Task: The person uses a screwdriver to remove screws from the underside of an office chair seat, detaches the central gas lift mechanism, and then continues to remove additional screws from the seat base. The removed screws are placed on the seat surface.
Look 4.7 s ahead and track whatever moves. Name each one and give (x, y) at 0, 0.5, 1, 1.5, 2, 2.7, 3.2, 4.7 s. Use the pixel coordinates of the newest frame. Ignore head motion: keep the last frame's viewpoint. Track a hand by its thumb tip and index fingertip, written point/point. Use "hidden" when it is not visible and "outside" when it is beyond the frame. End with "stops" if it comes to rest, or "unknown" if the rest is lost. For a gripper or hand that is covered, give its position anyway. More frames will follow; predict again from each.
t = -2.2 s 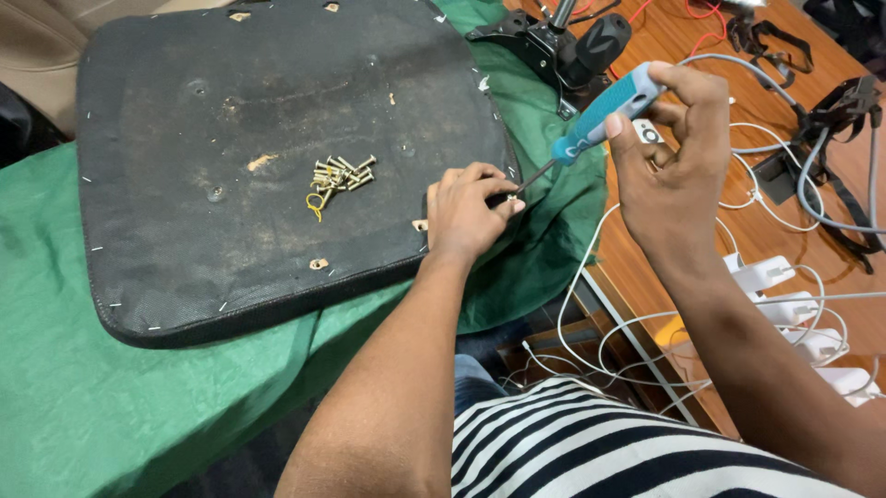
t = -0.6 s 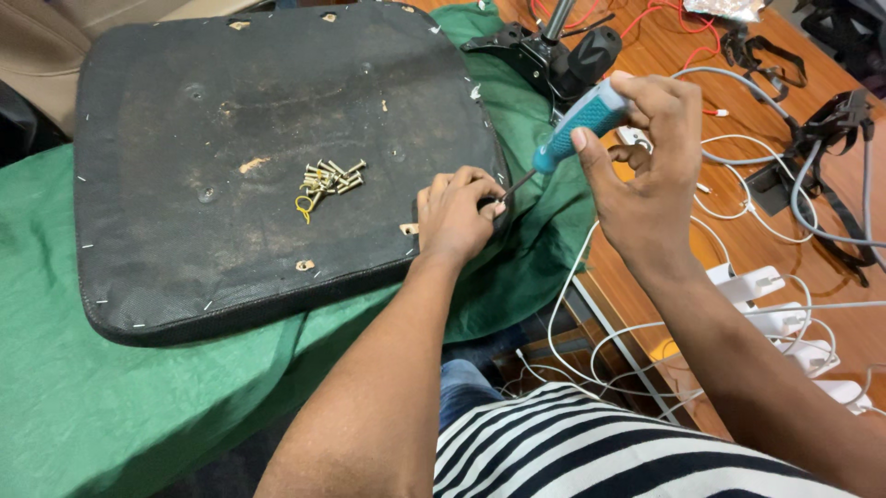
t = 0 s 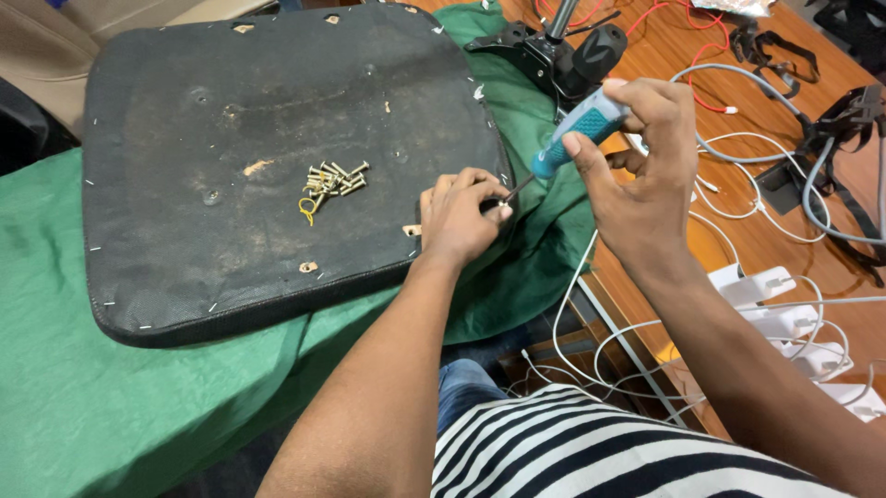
teal-handled screwdriver: (569, 140) (569, 131) (575, 134) (575, 121) (565, 124) (568, 111) (567, 102) (560, 120)
brass screw: (504, 203) (502, 204) (507, 206) (509, 201) (511, 199) (503, 202) (490, 192) (485, 188)
left hand: (506, 213)/(504, 199) (508, 217)/(502, 192) (480, 197)/(487, 182) (478, 200)/(480, 189) (494, 203)/(488, 191) (494, 222)/(497, 195) (498, 223)/(499, 199) (489, 248)/(496, 201)
right hand: (569, 138)/(607, 87) (586, 140)/(612, 87) (573, 138)/(612, 75) (578, 142)/(619, 82) (557, 147)/(600, 75) (575, 113)/(605, 59) (560, 113)/(611, 40) (582, 129)/(612, 81)

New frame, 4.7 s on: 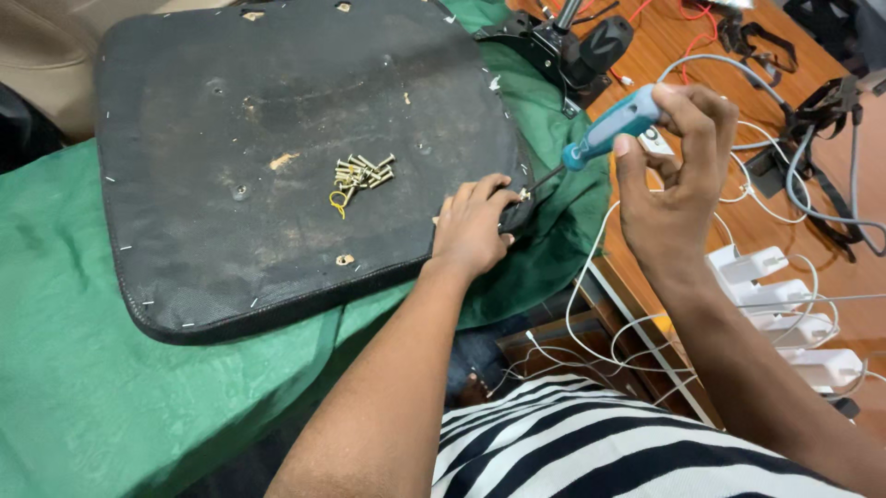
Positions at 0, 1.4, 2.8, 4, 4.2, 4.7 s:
right hand: (618, 142)/(654, 103) (614, 125)/(639, 83) (637, 130)/(660, 84) (630, 135)/(669, 95) (626, 133)/(666, 87) (628, 128)/(654, 84)

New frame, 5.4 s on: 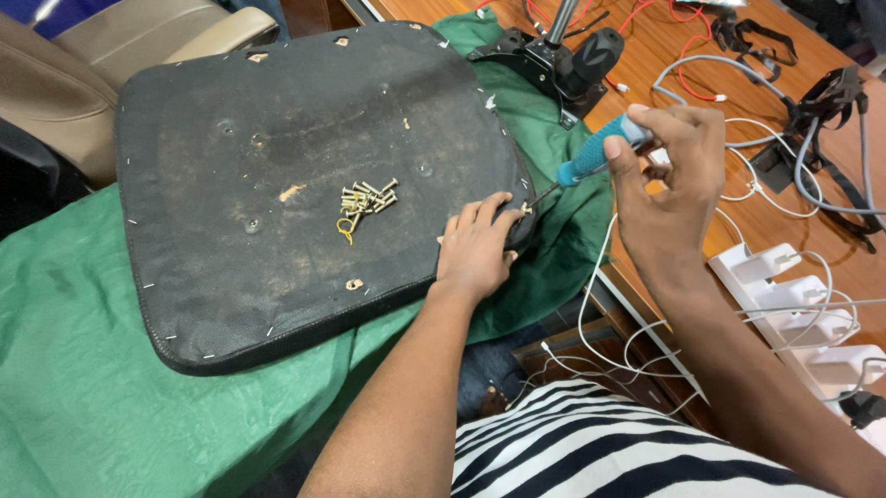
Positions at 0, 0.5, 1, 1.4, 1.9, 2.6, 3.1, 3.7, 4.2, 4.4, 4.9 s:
teal-handled screwdriver: (592, 155) (592, 129) (609, 170) (611, 159) (563, 163) (594, 142) (595, 147) (582, 145) (581, 146) (586, 136) (592, 137)
brass screw: (527, 209) (524, 206) hidden hidden hidden (538, 214) (535, 214) (532, 216) (537, 223) (540, 221) (549, 218)
left hand: (511, 260)/(521, 213) (511, 257)/(520, 212) (629, 195)/(601, 129) (618, 178)/(609, 131) (544, 204)/(542, 196) (530, 241)/(530, 212) (532, 243)/(530, 214) (528, 239)/(528, 215) (521, 240)/(518, 209) (516, 232)/(515, 205) (514, 217)/(516, 204)
right hand: (609, 139)/(633, 116) (594, 92)/(639, 84) (609, 119)/(655, 149) (631, 161)/(608, 123) (557, 141)/(592, 104) (592, 150)/(630, 96) (596, 147)/(633, 103) (584, 154)/(617, 107) (591, 135)/(608, 93) (599, 124)/(612, 79) (614, 127)/(620, 84)

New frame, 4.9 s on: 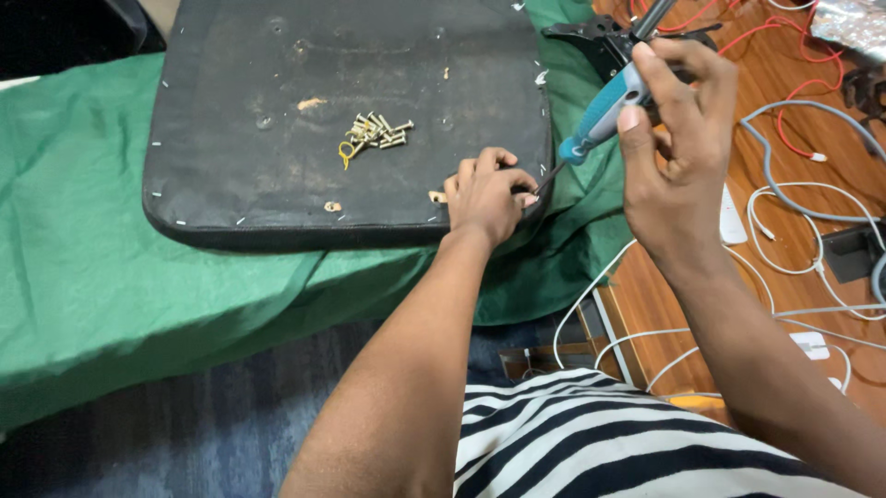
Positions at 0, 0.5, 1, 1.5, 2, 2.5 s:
teal-handled screwdriver: (598, 120) (616, 112) (623, 142) (622, 142) (628, 143) (642, 178)
brass screw: (533, 196) (537, 179) hidden hidden hidden hidden
left hand: (527, 202)/(533, 190) (535, 211)/(542, 190) (569, 208)/(566, 164) (631, 181)/(642, 123) (628, 180)/(640, 129) (639, 208)/(642, 149)
right hand: (626, 116)/(639, 66) (631, 111)/(671, 53) (643, 115)/(699, 105) (618, 146)/(619, 97) (613, 146)/(636, 105) (655, 134)/(723, 164)

